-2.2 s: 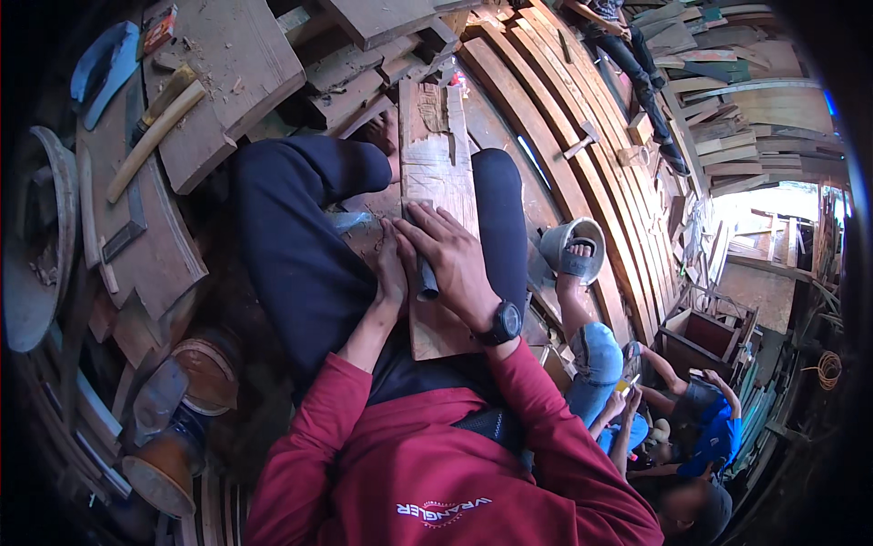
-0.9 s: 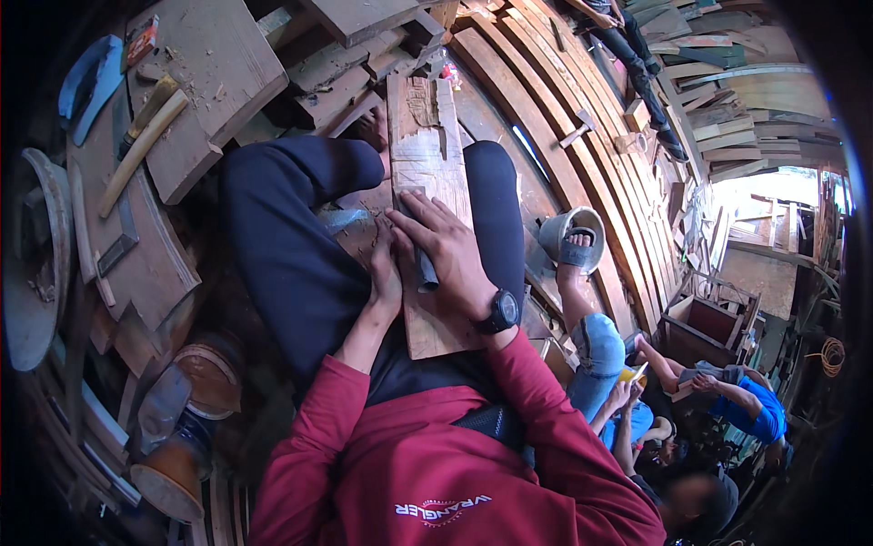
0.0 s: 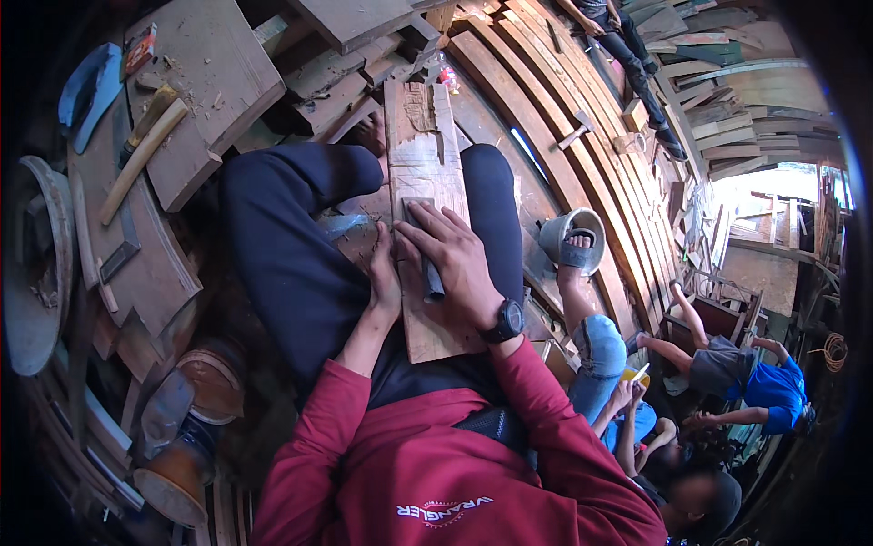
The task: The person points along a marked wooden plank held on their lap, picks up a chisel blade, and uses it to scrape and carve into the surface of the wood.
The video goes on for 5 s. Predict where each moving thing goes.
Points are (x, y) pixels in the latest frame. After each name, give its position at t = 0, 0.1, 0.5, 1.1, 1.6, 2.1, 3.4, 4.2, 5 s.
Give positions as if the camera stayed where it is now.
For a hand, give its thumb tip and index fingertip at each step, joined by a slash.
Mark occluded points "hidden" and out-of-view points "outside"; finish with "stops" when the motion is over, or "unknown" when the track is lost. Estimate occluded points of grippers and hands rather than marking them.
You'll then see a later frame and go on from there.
wide metal chisel blade: (426, 253) (427, 234) (428, 232) (427, 230) (428, 231) (425, 233) (464, 248) (461, 232) (456, 239)
left hand: (383, 223)/(413, 215) (375, 218)/(405, 207) (377, 220)/(404, 213) (379, 222)/(403, 210) (382, 224)/(398, 209) (385, 223)/(405, 208) (384, 222)/(410, 211) (393, 225)/(413, 214) (402, 229)/(418, 221)
right hand: (416, 253)/(401, 219) (416, 244)/(402, 209) (419, 242)/(403, 207) (417, 243)/(400, 200) (422, 254)/(400, 201) (422, 259)/(396, 203) (448, 240)/(440, 209) (439, 233)/(438, 196) (438, 239)/(433, 201)

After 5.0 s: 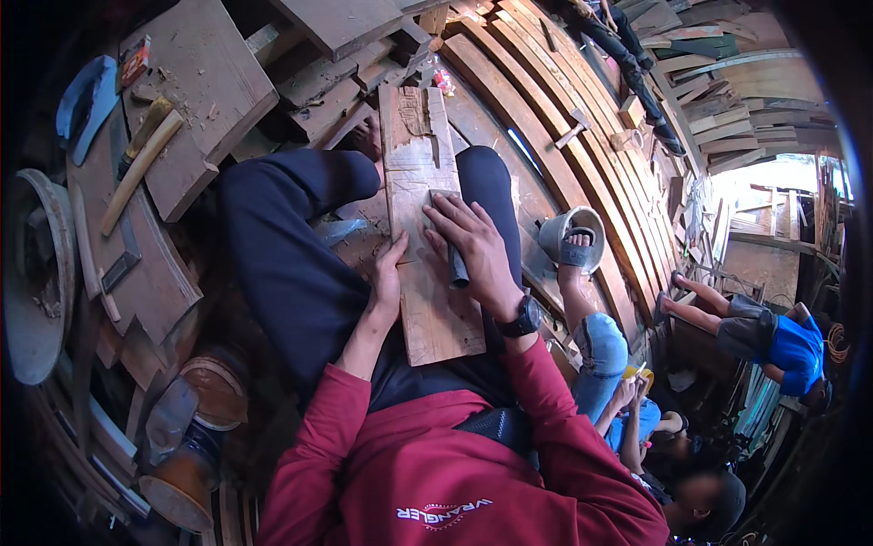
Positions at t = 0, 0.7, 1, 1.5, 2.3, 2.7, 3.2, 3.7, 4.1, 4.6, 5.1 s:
wide metal chisel blade: (452, 243) (452, 244) (451, 245) (446, 232) (437, 237) (435, 241) (428, 236) (419, 226) (425, 214) (447, 215) (463, 245)
marked, partly carved wooden plank: (426, 221) (425, 222) (425, 221) (424, 220) (424, 224) (424, 222) (419, 217) (417, 208) (421, 198) (436, 203) (437, 209)
left hand: (399, 234)/(414, 225) (400, 234)/(416, 225) (398, 233)/(415, 225) (400, 233)/(416, 224) (398, 235)/(414, 226) (397, 235)/(415, 227) (390, 234)/(406, 225) (404, 263)/(402, 253) (408, 248)/(396, 243) (428, 245)/(412, 237) (437, 282)/(427, 268)
right hand: (434, 244)/(428, 206) (438, 246)/(430, 207) (437, 243)/(430, 206) (435, 239)/(427, 198) (427, 230)/(421, 200) (428, 243)/(419, 203) (424, 231)/(418, 202) (418, 220)/(411, 193) (423, 210)/(418, 189) (432, 222)/(432, 193) (448, 255)/(447, 221)

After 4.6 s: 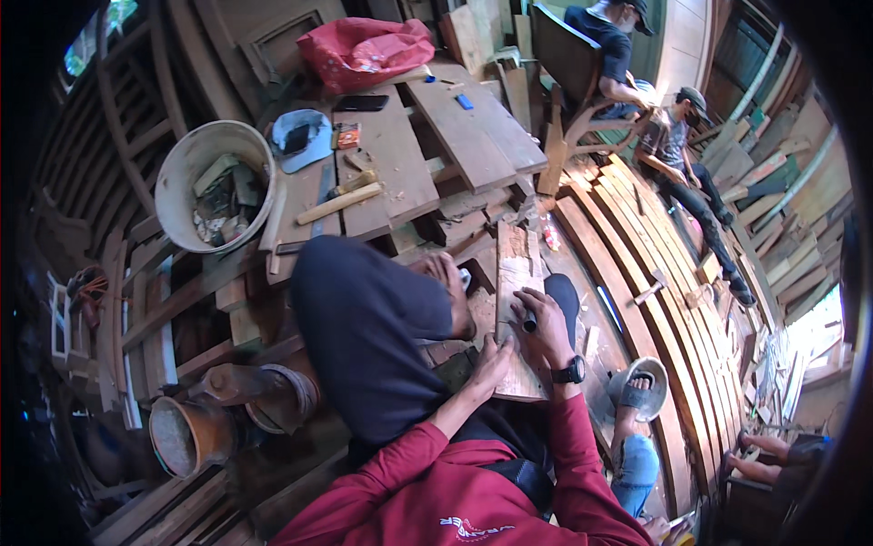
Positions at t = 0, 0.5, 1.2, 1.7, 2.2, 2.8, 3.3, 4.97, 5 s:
wide metal chisel blade: (525, 313) (530, 331) (517, 331) (516, 345) (514, 350) (520, 346) (521, 340) (515, 304) (514, 304)
marked, partly carved wooden plank: (521, 308) (521, 314) (510, 313) (506, 319) (504, 317) (508, 317) stops
left hand: (508, 335)/(499, 333) (507, 363)/(503, 358) (495, 368)/(490, 368) (493, 375)/(489, 375) (494, 376)/(486, 371) (493, 378)/(485, 374) (492, 377)/(486, 372) (505, 377)/(498, 373) (504, 375)/(498, 371)
right hand: (514, 314)/(519, 295) (518, 335)/(523, 313) (509, 354)/(512, 321) (515, 368)/(523, 337) (508, 387)/(515, 344) (518, 378)/(524, 351) (522, 374)/(528, 344) (515, 327)/(520, 307) (511, 324)/(516, 305)

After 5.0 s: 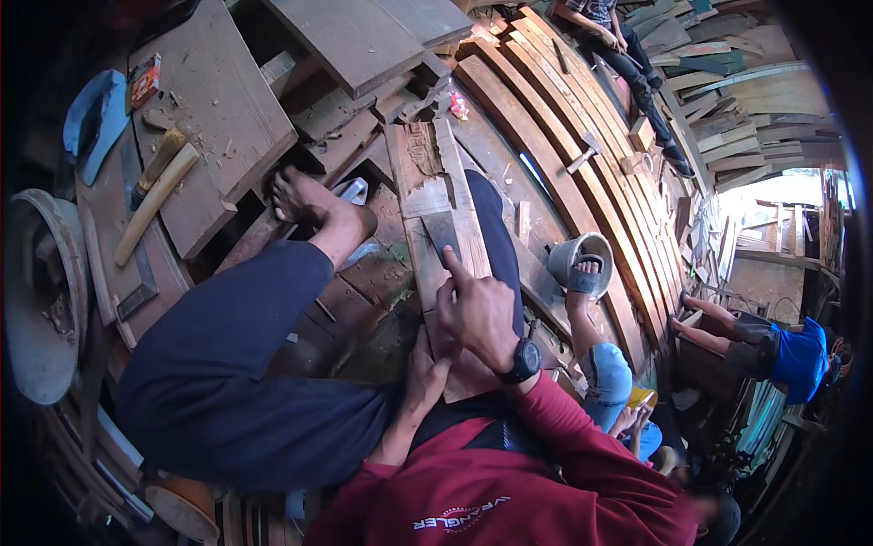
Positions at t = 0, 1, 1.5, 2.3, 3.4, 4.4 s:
wide metal chisel blade: (446, 248) (441, 250) (424, 242) (414, 238) (467, 297) (461, 299)
left hand: (455, 340)/(442, 324) (461, 343)/(444, 313) (449, 343)/(432, 308) (427, 333)/(420, 306) (465, 341)/(453, 319) (455, 335)/(450, 313)
right hand: (450, 282)/(449, 248) (445, 276)/(443, 246) (430, 281)/(431, 243) (414, 279)/(416, 241) (476, 340)/(474, 322) (466, 334)/(454, 304)

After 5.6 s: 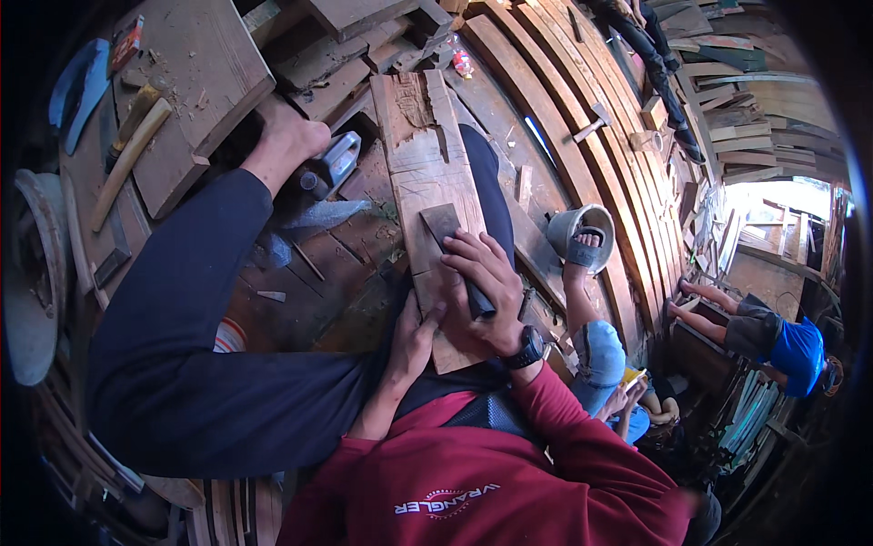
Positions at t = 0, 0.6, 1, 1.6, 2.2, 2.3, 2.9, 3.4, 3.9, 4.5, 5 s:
wide metal chisel blade: (457, 255) (447, 244) (441, 237) (450, 251) (444, 241) (448, 246) (442, 242) (456, 246) (450, 232) stops
right hand: (454, 279)/(443, 252) (446, 275)/(438, 246) (444, 270)/(435, 244) (447, 279)/(437, 251) (446, 271)/(435, 246) (447, 269)/(437, 245) (441, 273)/(430, 241) (450, 268)/(443, 241) (440, 264)/(435, 228) (444, 269)/(446, 231) (440, 274)/(440, 225)

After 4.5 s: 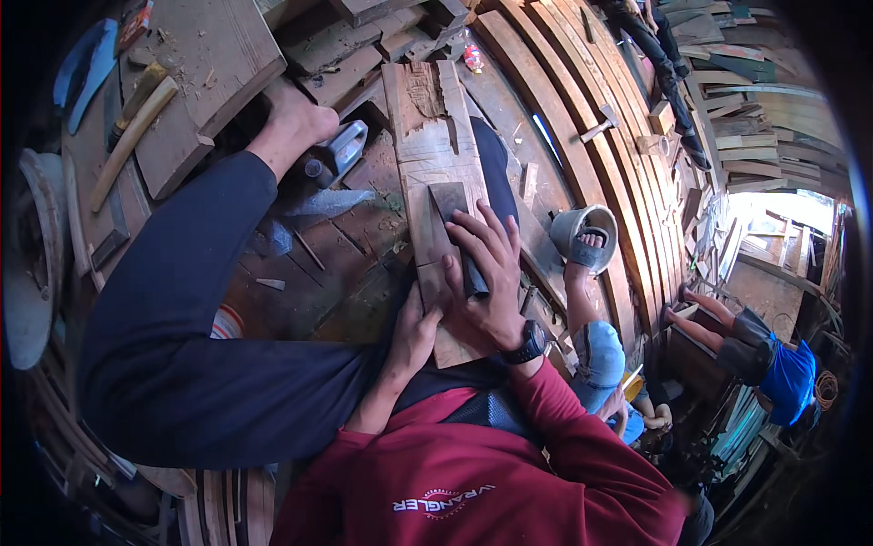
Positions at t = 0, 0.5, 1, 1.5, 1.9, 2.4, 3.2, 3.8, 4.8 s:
wide metal chisel blade: (457, 235) (455, 229) (447, 226) (454, 233) (452, 226) (455, 227) (454, 231) (455, 223) (451, 217)

